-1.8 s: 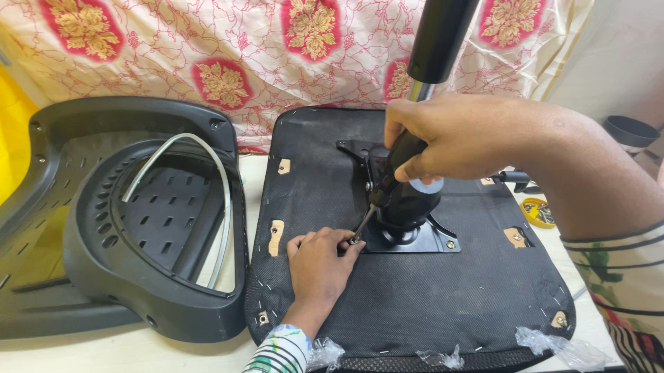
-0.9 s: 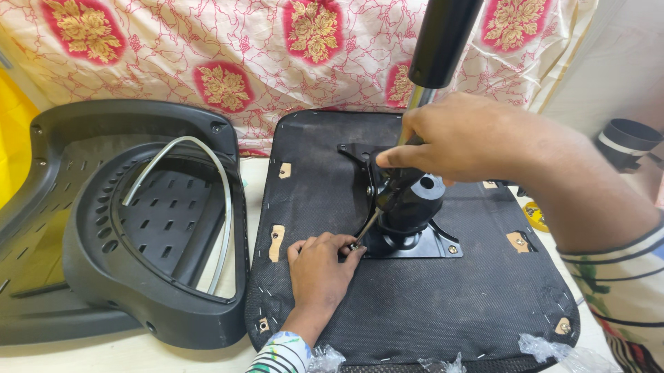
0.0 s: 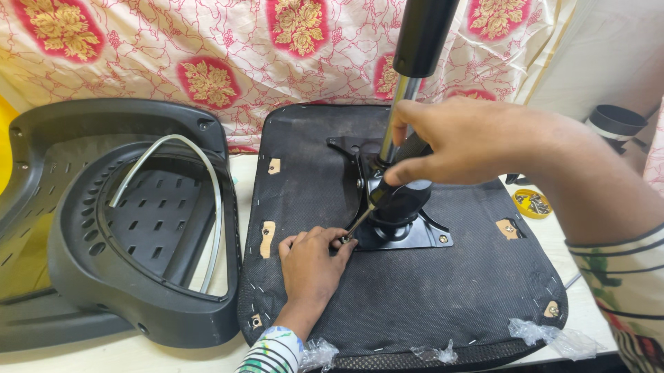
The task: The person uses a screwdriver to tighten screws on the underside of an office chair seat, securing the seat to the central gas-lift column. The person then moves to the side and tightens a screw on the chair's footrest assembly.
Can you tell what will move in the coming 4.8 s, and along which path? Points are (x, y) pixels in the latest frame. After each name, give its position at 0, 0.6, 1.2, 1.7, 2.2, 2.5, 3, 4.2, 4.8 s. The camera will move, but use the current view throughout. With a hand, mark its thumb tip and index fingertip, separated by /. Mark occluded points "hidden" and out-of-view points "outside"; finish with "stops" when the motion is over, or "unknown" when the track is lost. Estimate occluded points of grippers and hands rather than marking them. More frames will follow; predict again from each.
black-handled screwdriver: (385, 189) (385, 184) (382, 183) (380, 177) (377, 177) (382, 181) (379, 180) (382, 184) (384, 183)
right hand: (389, 179)/(402, 140) (378, 164)/(417, 159) (384, 163)/(414, 149) (384, 177)/(394, 137) (382, 179)/(379, 141) (379, 163)/(409, 143) (387, 161)/(406, 141) (391, 179)/(412, 163) (388, 186)/(397, 148)

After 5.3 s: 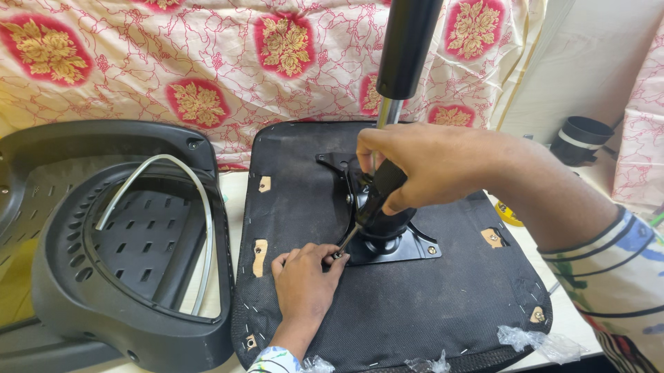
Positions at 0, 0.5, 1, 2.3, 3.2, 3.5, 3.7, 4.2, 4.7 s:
right hand: (385, 214)/(367, 167) (376, 197)/(386, 173) (393, 201)/(363, 150) (369, 191)/(377, 163) (368, 205)/(364, 169) (348, 185)/(389, 164) (362, 200)/(373, 148) (359, 200)/(385, 163) (370, 206)/(364, 161)

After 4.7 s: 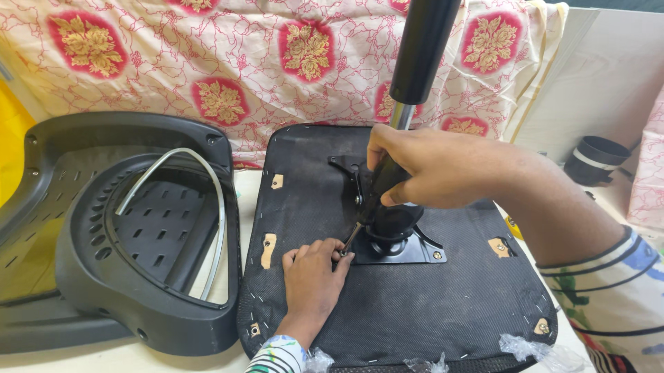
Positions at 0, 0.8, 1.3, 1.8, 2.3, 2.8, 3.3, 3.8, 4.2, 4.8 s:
right hand: (378, 205)/(375, 163) (352, 188)/(370, 159) (373, 204)/(363, 171) (379, 195)/(379, 162) (382, 194)/(384, 167) (387, 198)/(381, 155) (365, 174)/(402, 158) (373, 194)/(365, 160) (374, 178)/(413, 186) (382, 202)/(376, 165)

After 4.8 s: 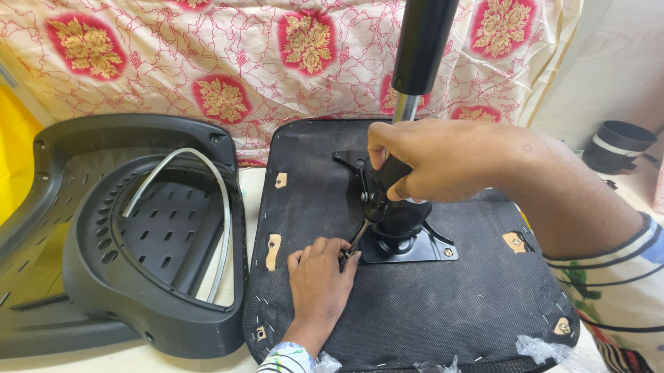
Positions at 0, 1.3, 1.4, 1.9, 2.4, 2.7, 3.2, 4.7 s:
right hand: (388, 200)/(381, 161) (355, 168)/(402, 152) (378, 190)/(403, 162) (380, 187)/(397, 161) (372, 200)/(366, 161) (375, 190)/(400, 164) (392, 208)/(379, 166) (370, 184)/(402, 154)

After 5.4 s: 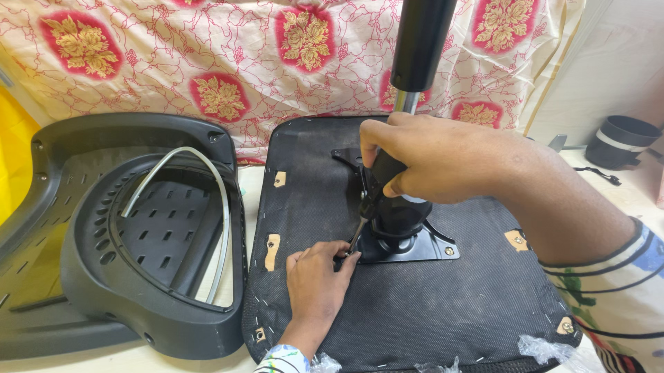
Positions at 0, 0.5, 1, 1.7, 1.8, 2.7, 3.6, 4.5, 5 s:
right hand: (385, 195)/(373, 161) (366, 172)/(410, 157) (377, 194)/(365, 163) (379, 196)/(372, 139) (401, 190)/(380, 141) (388, 192)/(382, 140) (395, 190)/(382, 142) (389, 189)/(377, 147) (372, 179)/(399, 150)

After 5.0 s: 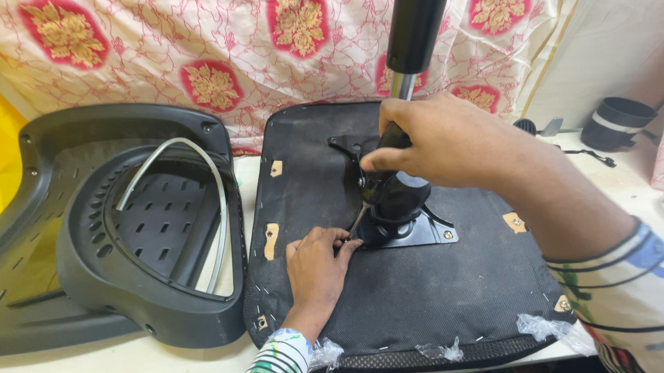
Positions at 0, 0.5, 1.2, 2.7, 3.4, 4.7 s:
right hand: (371, 167)/(398, 137) (374, 158)/(402, 126) (366, 168)/(387, 137) (393, 168)/(399, 135) (367, 164)/(401, 137) (381, 160)/(372, 135)

